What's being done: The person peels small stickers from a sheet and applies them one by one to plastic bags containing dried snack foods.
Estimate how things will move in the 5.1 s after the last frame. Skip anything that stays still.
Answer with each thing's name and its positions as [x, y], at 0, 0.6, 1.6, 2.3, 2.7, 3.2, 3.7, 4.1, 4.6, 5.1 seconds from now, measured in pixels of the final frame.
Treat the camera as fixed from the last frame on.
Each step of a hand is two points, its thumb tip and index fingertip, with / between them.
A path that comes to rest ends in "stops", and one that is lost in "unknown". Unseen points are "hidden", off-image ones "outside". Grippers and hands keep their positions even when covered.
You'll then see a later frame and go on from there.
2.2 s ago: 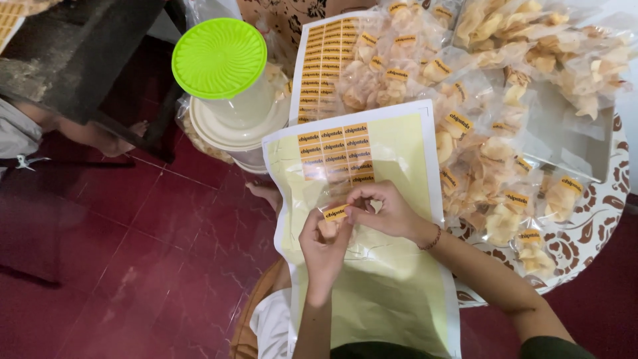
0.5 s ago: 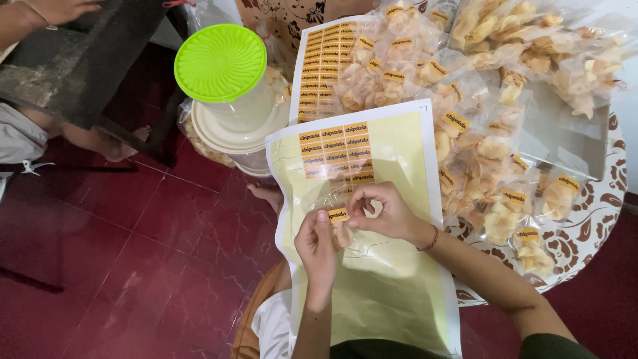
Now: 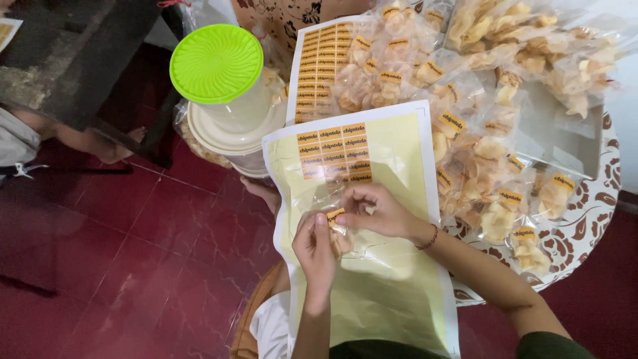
small clear bag of chips: [338, 225] [334, 223] [462, 137] [464, 158] stops
small orange chipstela sticker: [336, 214] [332, 216] [464, 125] [471, 139] stops
small clear bag of chips: [503, 103] [503, 103] [503, 103] [503, 103] [503, 103] [503, 103] [503, 103] [503, 103] [553, 88] [588, 77]
left hand: [318, 218]/[334, 219] [318, 218]/[327, 236] [327, 215]/[334, 204] [345, 217]/[354, 206] [343, 215]/[353, 206] [346, 216]/[355, 207] [357, 217]/[367, 210] [365, 219]/[374, 212] [359, 219]/[371, 212] [356, 218]/[368, 211]
right hand: [338, 222]/[339, 209] [342, 215]/[344, 213] [486, 123]/[483, 131] [476, 149]/[505, 125] [512, 108]/[525, 114] [573, 93]/[550, 102] [533, 123]/[534, 130] [513, 133]/[525, 110] [524, 108]/[535, 117] [555, 105]/[567, 106]

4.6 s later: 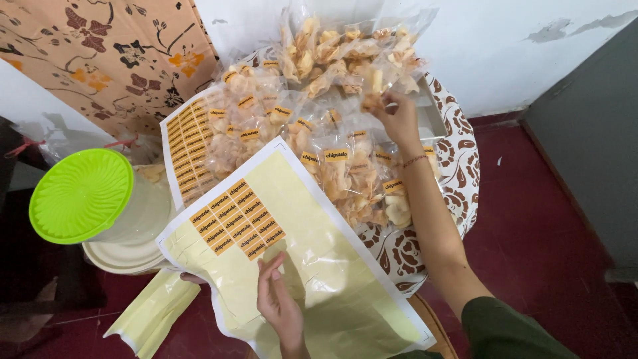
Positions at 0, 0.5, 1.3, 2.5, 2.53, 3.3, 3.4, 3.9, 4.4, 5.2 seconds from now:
small clear bag of chips: [378, 84] [390, 69] hidden hidden hidden hidden hidden hidden hidden hidden
left hand: [275, 273]/[282, 260] [271, 274]/[280, 260] [271, 273]/[280, 261] [272, 274]/[280, 261] [272, 274]/[280, 261] [293, 289]/[286, 257] [295, 287]/[289, 254] [304, 270]/[307, 255] [285, 245]/[284, 231] [368, 143]/[345, 112]
right hand: [367, 106]/[378, 110] [383, 98]/[390, 95] [350, 128]/[345, 125] [371, 99]/[365, 96] [372, 98]/[368, 94] [408, 94]/[408, 91] [412, 96]/[412, 92] [415, 102]/[411, 95] [392, 82]/[399, 78] [377, 90]/[383, 71]

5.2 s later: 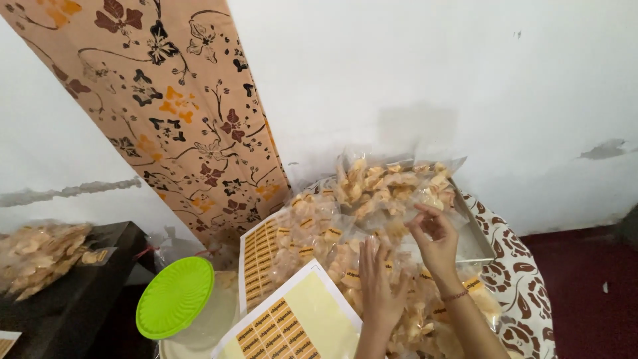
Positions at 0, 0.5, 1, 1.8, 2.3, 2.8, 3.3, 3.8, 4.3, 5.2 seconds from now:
large yellow partly used sticker sheet: [304, 339] [304, 339] [304, 339] [304, 339] outside outside outside outside stops
small clear bag of chips: [397, 229] [385, 237] [398, 232] [329, 333] outside outside outside outside outside outside
left hand: [407, 267]/[384, 239] [401, 268]/[386, 243] [400, 268]/[384, 243] [344, 349]/outside outside outside outside outside outside outside
right hand: [410, 222]/[413, 207] [404, 227]/[398, 223] [436, 219]/[436, 215] [352, 279]/[338, 270] [338, 293]/[333, 258] [384, 258]/[387, 220] [376, 280]/[370, 258] [323, 348]/[319, 324] outside/[318, 339] outside/[304, 358]

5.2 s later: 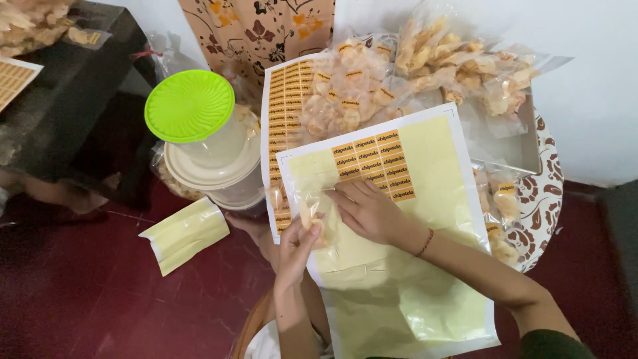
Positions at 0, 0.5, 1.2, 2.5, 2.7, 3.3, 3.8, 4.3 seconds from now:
small clear bag of chips: [311, 216] [305, 219] [303, 217] [297, 217] stops
left hand: [318, 223]/[325, 212] [306, 223]/[316, 213] [305, 224]/[312, 212] [304, 223]/[310, 211] [305, 221]/[311, 210] [300, 222]/[303, 207] [300, 221]/[304, 208] [306, 223]/[305, 208]
right hand: [339, 209]/[327, 195] [342, 203]/[329, 195] [355, 191]/[343, 194] [346, 203]/[323, 194] [342, 205]/[318, 195] [346, 203]/[323, 189] [345, 207]/[323, 201] [357, 188]/[347, 169]

